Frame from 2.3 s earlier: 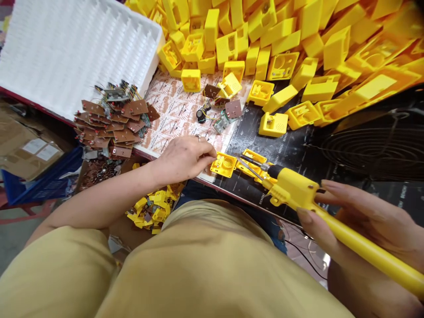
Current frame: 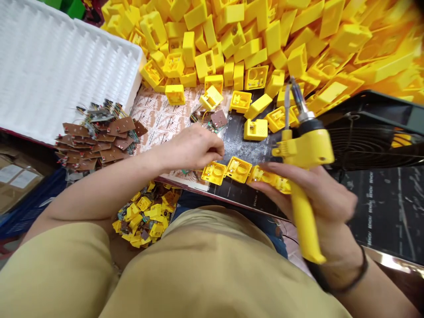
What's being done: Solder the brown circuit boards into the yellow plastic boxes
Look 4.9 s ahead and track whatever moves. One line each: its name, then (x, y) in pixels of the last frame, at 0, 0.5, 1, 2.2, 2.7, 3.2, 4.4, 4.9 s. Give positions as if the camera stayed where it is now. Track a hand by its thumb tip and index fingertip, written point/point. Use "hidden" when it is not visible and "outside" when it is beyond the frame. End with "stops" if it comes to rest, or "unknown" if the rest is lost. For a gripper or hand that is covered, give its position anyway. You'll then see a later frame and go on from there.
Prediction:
yellow soldering gun: (305, 152) (302, 179) (299, 204) (308, 206) (314, 201) (301, 212) (345, 204) (333, 174)
yellow plastic box: (238, 170) (238, 170) (238, 170) (238, 170) (238, 170) (238, 170) (238, 170) (204, 175)
left hand: (219, 152)/(219, 156) (228, 160)/(227, 163) (231, 159)/(227, 160) (235, 158)/(226, 160) (236, 159)/(226, 160) (228, 168)/(224, 173) (231, 155)/(226, 156) (205, 182)/(213, 168)

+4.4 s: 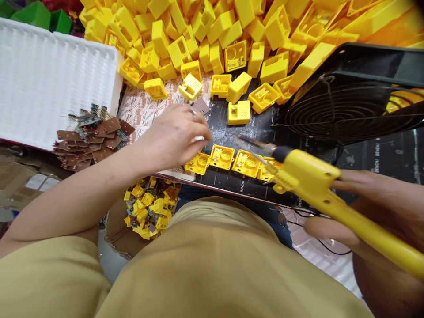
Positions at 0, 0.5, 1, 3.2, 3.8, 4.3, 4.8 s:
yellow soldering gun: (310, 179) (308, 150) (273, 141) (254, 186) (281, 181) (285, 146) (244, 141)
yellow plastic box: (197, 163) (197, 163) (197, 163) hidden hidden (169, 159) (151, 166)
yellow plastic box: (222, 157) (182, 166) (181, 171) (181, 171) (181, 171) (181, 171) (183, 162)
yellow plastic box: (247, 163) (247, 163) (241, 163) (213, 164) stops
brown circuit board with wires: hidden hidden (168, 141) hidden hidden (186, 154) (183, 172)
left hand: (207, 144)/(206, 145) (183, 172)/(192, 158) (167, 117)/(165, 118) (204, 154)/(201, 159) (205, 154)/(201, 158) (185, 158)/(178, 150) (179, 165)/(180, 158)
right hand: (299, 225)/(316, 183) (273, 176)/(269, 158) (247, 177)/(248, 164) (258, 204)/(263, 204) (279, 208)/(282, 197) (247, 184)/(250, 172) (216, 171)/(216, 159)

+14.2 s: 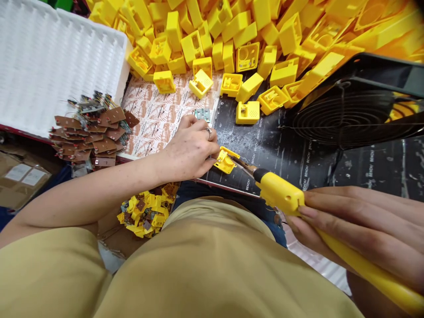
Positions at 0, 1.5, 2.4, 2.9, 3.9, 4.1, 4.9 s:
yellow soldering gun: (283, 195) (281, 188) (267, 185) (257, 143) (239, 76) (234, 104) (242, 102)
yellow plastic box: (247, 112) (247, 112) (247, 112) (247, 112) (234, 106) (222, 139) (212, 133)
bunch of wired brown circuit boards: (200, 109) (200, 109) (200, 109) (200, 109) (200, 109) (193, 158) (182, 155)
left hand: (215, 157)/(208, 160) (217, 151)/(214, 155) (217, 149)/(213, 150) (214, 147)/(211, 149) (187, 135)/(191, 135) (180, 140)/(184, 143) (184, 141)/(197, 140)
right hand: (286, 217)/(297, 219) (289, 209)/(293, 204) (273, 205)/(284, 208) unknown

